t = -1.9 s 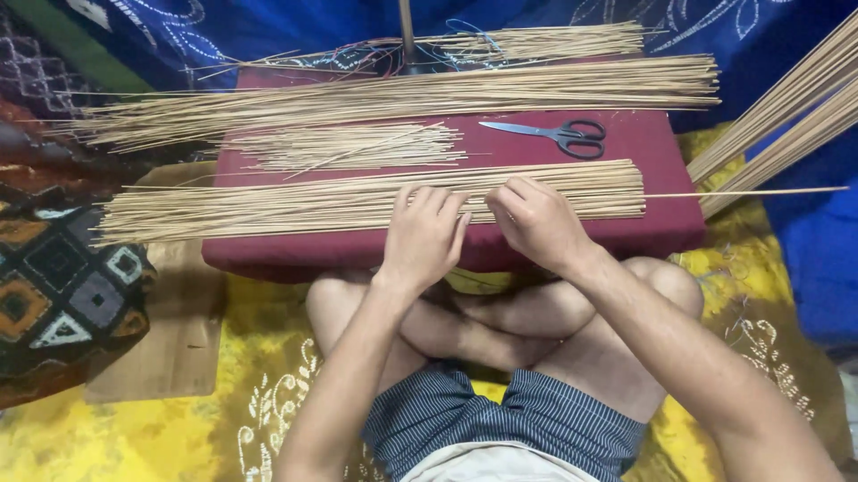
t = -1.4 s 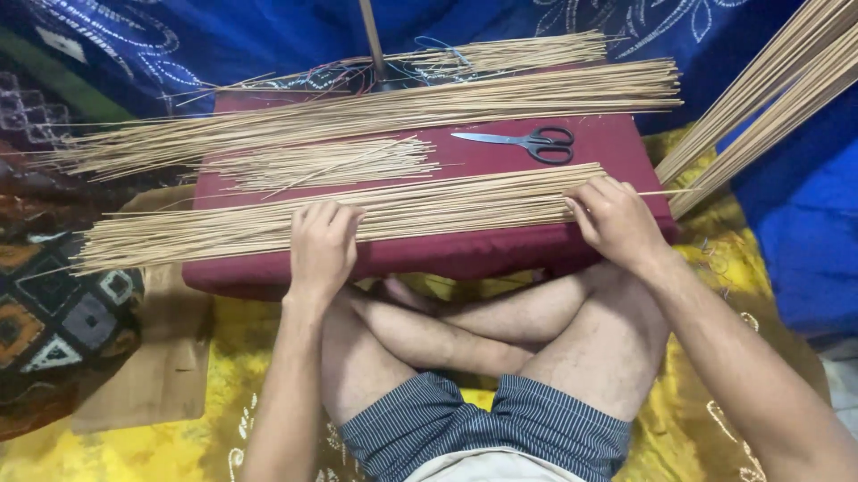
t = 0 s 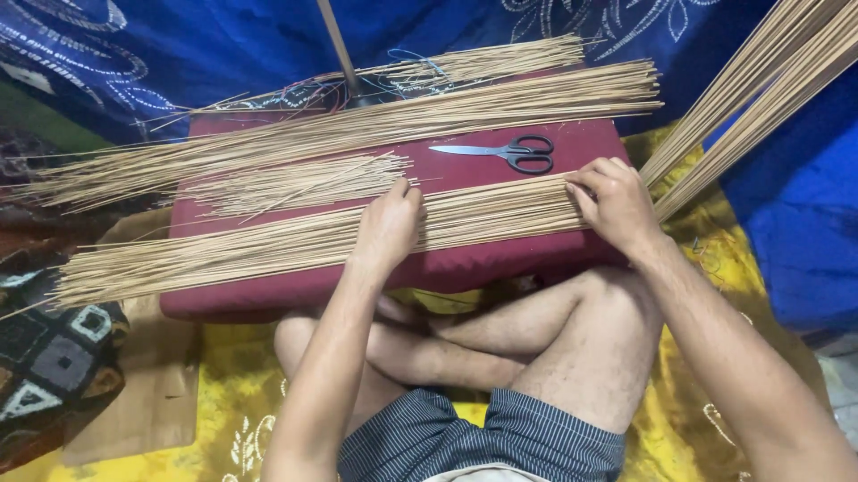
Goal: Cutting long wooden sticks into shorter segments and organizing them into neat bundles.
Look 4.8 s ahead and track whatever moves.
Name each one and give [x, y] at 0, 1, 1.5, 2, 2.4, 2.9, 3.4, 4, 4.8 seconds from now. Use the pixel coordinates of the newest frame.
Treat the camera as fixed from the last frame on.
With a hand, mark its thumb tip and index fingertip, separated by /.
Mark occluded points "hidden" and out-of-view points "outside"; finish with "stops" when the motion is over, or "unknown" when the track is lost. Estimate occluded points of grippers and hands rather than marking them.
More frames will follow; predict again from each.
pair of long thin wooden sticks: [306, 237] [322, 272] [326, 270] [323, 285] [340, 275] [342, 268] [408, 256] [481, 248] [531, 259]
left hand: [418, 211]/[413, 208] [424, 251]/[426, 253] [425, 251]/[427, 253] [421, 263]/[417, 278] [452, 262]/[453, 269] [454, 256]/[456, 257] [429, 257]/[432, 259] [400, 254]/[404, 253] [406, 253]/[411, 254]
right hand: [572, 189]/[569, 183] [599, 224]/[615, 200] [606, 229]/[617, 208] [608, 228]/[616, 208] [562, 238]/[559, 212] [525, 255]/[515, 256] [512, 266]/[507, 256] [554, 259]/[548, 258] [528, 265]/[525, 265]

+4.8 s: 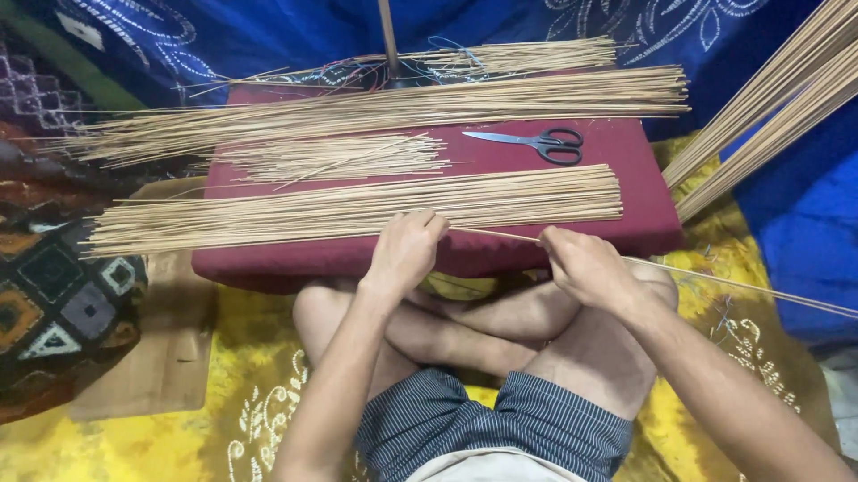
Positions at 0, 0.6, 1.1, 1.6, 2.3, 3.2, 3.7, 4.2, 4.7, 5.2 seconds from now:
black-handled scissors: [535, 142] [535, 142] [535, 142] [535, 142] [535, 140] [536, 147] [467, 185] stops
pair of long thin wooden sticks: [556, 244] [574, 257] [577, 263] [562, 271] [520, 259] [528, 265] [527, 271] [524, 268] stops
left hand: [436, 228]/[440, 231] [460, 234]/[466, 235] [446, 220]/[439, 215] [444, 191]/[450, 166] [427, 196]/[440, 184] [435, 198]/[448, 184] [432, 199]/[448, 197] [437, 201]/[450, 188] stops
right hand: [552, 250]/[548, 250] [512, 249]/[500, 244] [526, 237]/[517, 241] [513, 240]/[502, 252] [551, 154]/[548, 146] [549, 177]/[565, 161] [492, 200]/[512, 188] [488, 189]/[500, 182] [492, 183]/[501, 173] [491, 184]/[500, 170]

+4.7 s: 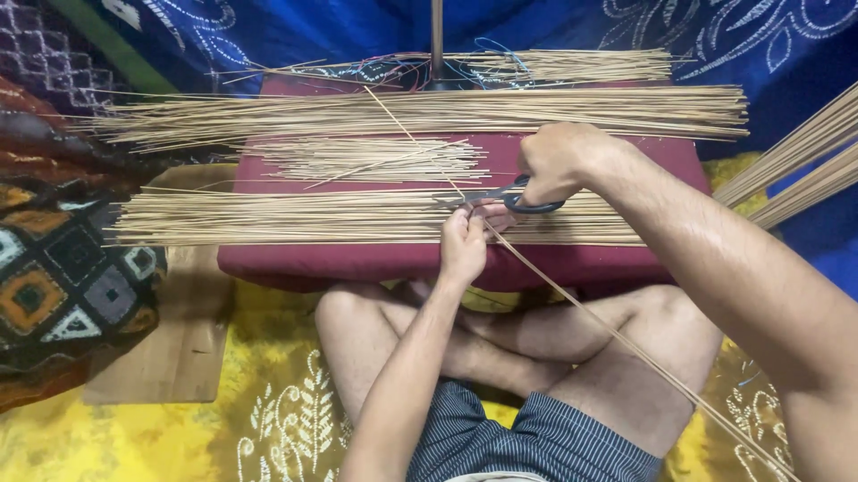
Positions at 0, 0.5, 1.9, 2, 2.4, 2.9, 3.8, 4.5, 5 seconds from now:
black-handled scissors: [505, 195] [511, 194] [506, 198] [500, 200] [483, 213] [569, 161] stops
pair of long thin wooden sticks: [560, 288] [555, 287] [548, 293] [550, 293] [591, 349] [577, 352] [583, 323] [670, 279] [548, 244]
left hand: [477, 212]/[492, 197] [476, 212]/[493, 197] [483, 212]/[501, 205] [485, 213]/[498, 207] [498, 216]/[515, 217] [477, 213]/[494, 204] [416, 188]/[429, 175] [474, 244]/[474, 236] [449, 242]/[450, 240]
right hand: [539, 197]/[547, 187] [538, 199]/[547, 184] [525, 220]/[553, 194] [527, 216]/[547, 195] [507, 218]/[517, 200] [591, 183]/[597, 165] [533, 273]/[516, 283] [547, 251]/[537, 253] [566, 252]/[555, 246]

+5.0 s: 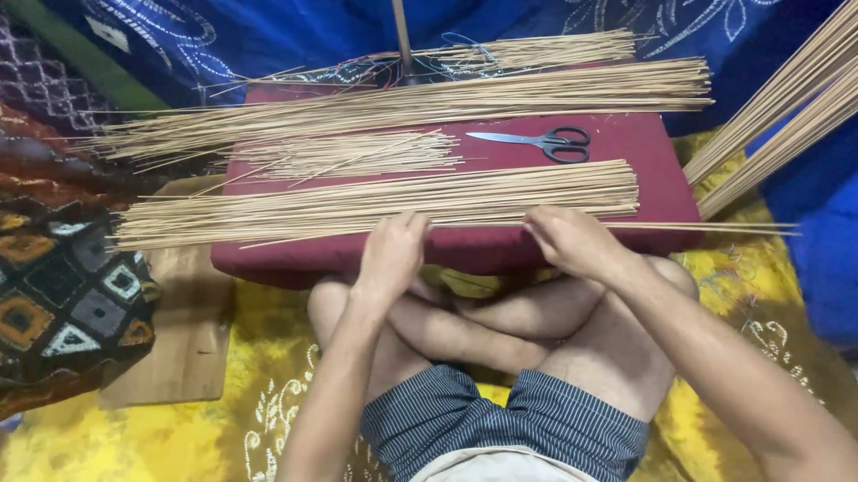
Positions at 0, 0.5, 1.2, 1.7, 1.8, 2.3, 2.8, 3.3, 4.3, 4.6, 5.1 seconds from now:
pair of long thin wooden sticks: [520, 224] [451, 223] [377, 230] [361, 216] [366, 210] [374, 194] hidden hidden hidden hidden hidden
left hand: [424, 229]/[426, 228] [467, 233]/[468, 223] [455, 228]/[459, 220] [454, 200]/[454, 202] [465, 190]/[465, 191] [465, 183]/[463, 182] [460, 188]/[454, 185] [454, 194]/[446, 170] stops
right hand: [538, 230]/[529, 225] [518, 230]/[517, 227] [544, 218]/[543, 215] [628, 195]/[620, 187] [641, 182]/[647, 167] [643, 173]/[647, 161] [643, 175]/[640, 167] [621, 203]/[639, 159] [639, 192]/[637, 185] [645, 206]/[646, 195] [625, 218]/[621, 210]

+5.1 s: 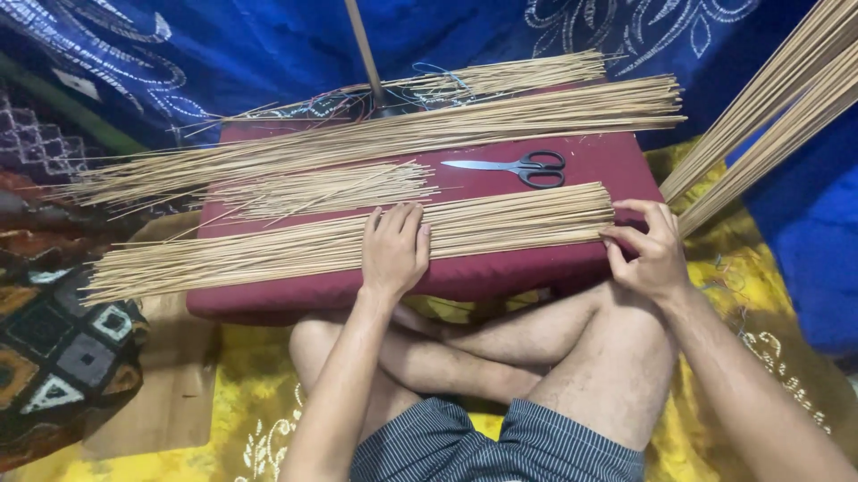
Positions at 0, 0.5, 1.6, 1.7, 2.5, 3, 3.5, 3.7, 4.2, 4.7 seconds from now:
right hand: [606, 238]/[602, 231] [611, 236]/[610, 227] [602, 259]/[619, 214] [608, 243]/[630, 197] [625, 193]/[618, 166] [616, 197]/[616, 168] [611, 202]/[613, 169] [609, 204]/[614, 170] [617, 197]/[617, 168] [575, 177]/[579, 160]

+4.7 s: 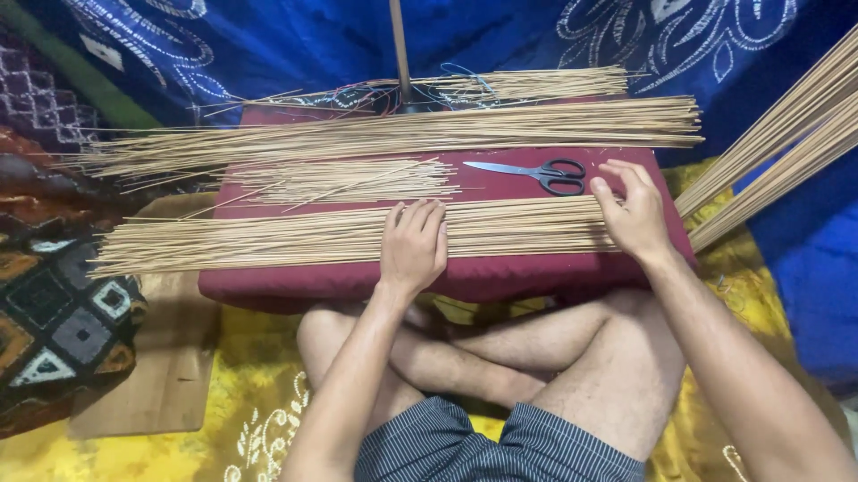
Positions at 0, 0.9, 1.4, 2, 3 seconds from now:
long thin wooden stick: hidden [401, 134] [395, 132] [369, 142] [361, 224]
left hand: [444, 225]/[444, 206] [396, 149]/[395, 143] [399, 152]/[396, 142] [457, 191]/[462, 164] [444, 239]/[442, 224]
right hand: [596, 185]/[600, 169] [478, 139]/[480, 130] [489, 127]/[489, 125] [506, 181]/[505, 175] [564, 233]/[564, 228]

